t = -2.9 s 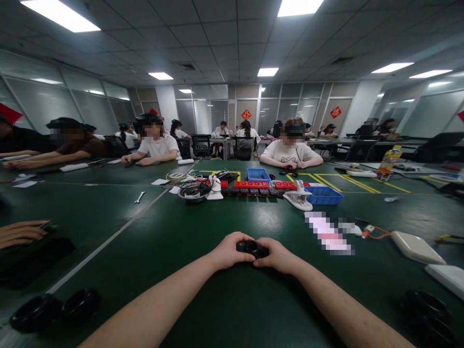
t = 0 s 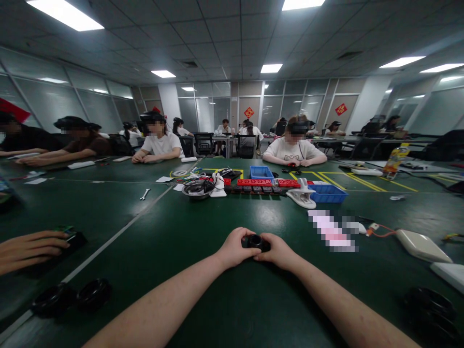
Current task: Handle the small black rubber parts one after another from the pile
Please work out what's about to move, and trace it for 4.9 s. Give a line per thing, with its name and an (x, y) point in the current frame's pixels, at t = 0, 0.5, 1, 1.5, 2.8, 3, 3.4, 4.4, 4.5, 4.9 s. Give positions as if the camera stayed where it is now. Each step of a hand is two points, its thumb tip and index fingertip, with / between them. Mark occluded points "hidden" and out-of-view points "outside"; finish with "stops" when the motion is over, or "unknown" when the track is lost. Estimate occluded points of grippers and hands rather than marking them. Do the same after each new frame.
right hand: (256, 258)/(259, 248) (256, 246)/(260, 243) (260, 260)/(254, 243) (260, 261)/(256, 248) (256, 259)/(254, 240) (260, 262)/(253, 246) (260, 260)/(256, 250) (257, 259)/(262, 247) (255, 257)/(261, 245) (253, 249)/(259, 241)

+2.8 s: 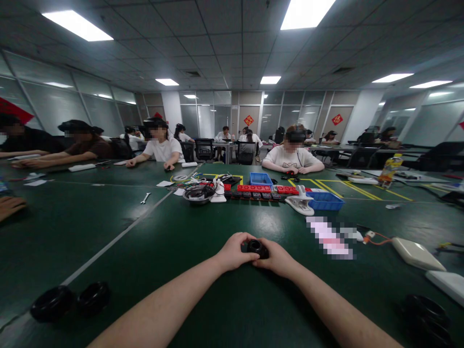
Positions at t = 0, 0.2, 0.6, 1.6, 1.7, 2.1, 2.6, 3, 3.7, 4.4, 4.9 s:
right hand: (255, 264)/(253, 246) (260, 267)/(253, 252) (259, 266)/(255, 256) (256, 265)/(261, 253) (254, 263)/(260, 251) (252, 255)/(258, 247) (258, 267)/(253, 253) (258, 266)/(255, 254) (257, 265)/(254, 254) (256, 252)/(260, 249) (258, 264)/(252, 247)

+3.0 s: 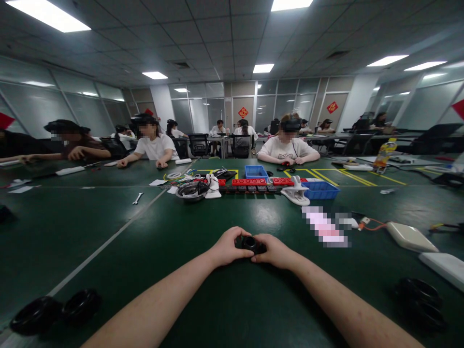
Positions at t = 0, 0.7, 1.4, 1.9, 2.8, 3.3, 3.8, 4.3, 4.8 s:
left hand: (252, 255)/(250, 239) (253, 255)/(251, 239) (254, 244)/(246, 235) (252, 254)/(250, 239) (252, 255)/(251, 239) (254, 253)/(251, 240) (252, 246)/(247, 236) (252, 256)/(251, 241) (253, 256)/(250, 243)
right hand: (253, 261)/(250, 249) (252, 260)/(250, 249) (252, 246)/(255, 243) (253, 259)/(248, 242) (253, 260)/(249, 247) (252, 259)/(255, 247) (249, 249)/(253, 240) (254, 262)/(249, 250) (254, 262)/(250, 250)

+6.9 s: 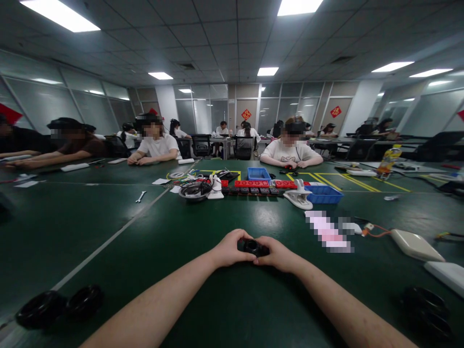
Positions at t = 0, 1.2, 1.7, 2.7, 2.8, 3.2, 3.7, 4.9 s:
black rubber ring: (261, 250) (256, 243) (260, 250) (261, 251) (260, 251) (260, 249) (256, 242) (260, 250)
left hand: (255, 259)/(252, 243) (256, 246)/(248, 236) (254, 256)/(251, 242) (255, 259)/(252, 243) (255, 259)/(252, 243) (255, 258)/(252, 242) (256, 246)/(249, 237) (255, 258)/(256, 241)
right hand: (255, 263)/(250, 251) (254, 247)/(257, 243) (256, 263)/(253, 252) (254, 263)/(252, 253) (254, 263)/(252, 252) (254, 262)/(253, 252) (253, 247)/(257, 243) (255, 263)/(251, 251)

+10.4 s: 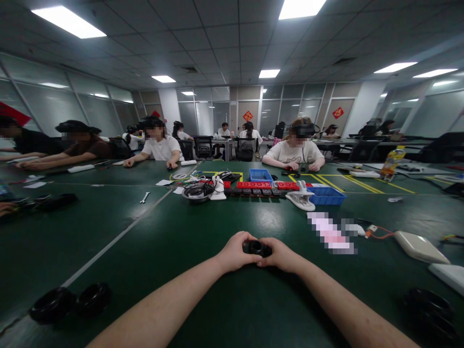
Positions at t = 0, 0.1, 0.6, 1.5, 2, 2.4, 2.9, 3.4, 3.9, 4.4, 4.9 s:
black cylindrical rubber bushing: (254, 247) (255, 247) (252, 240) (254, 248) (254, 247) (254, 248) (254, 245) (253, 246) (249, 243) (246, 240) (245, 240)
black rubber ring: (264, 251) (264, 251) (258, 245) (263, 253) (264, 253) (263, 253) (263, 250) (262, 248) (276, 228) (266, 239) (264, 239)
left hand: (261, 260)/(256, 245) (261, 260)/(256, 244) (259, 250)/(252, 239) (259, 261)/(257, 245) (259, 262)/(256, 246) (259, 262)/(256, 245) (260, 259)/(255, 243) (259, 265)/(252, 247) (256, 253)/(250, 242) (253, 249)/(248, 231) (252, 250)/(248, 238)
right hand: (259, 265)/(256, 253) (259, 265)/(258, 253) (253, 251)/(259, 246) (257, 267)/(254, 253) (257, 267)/(255, 254) (257, 267)/(255, 255) (256, 264)/(254, 250) (254, 252)/(254, 241) (271, 229)/(271, 222) (265, 247)/(265, 228) (263, 236)/(265, 224)

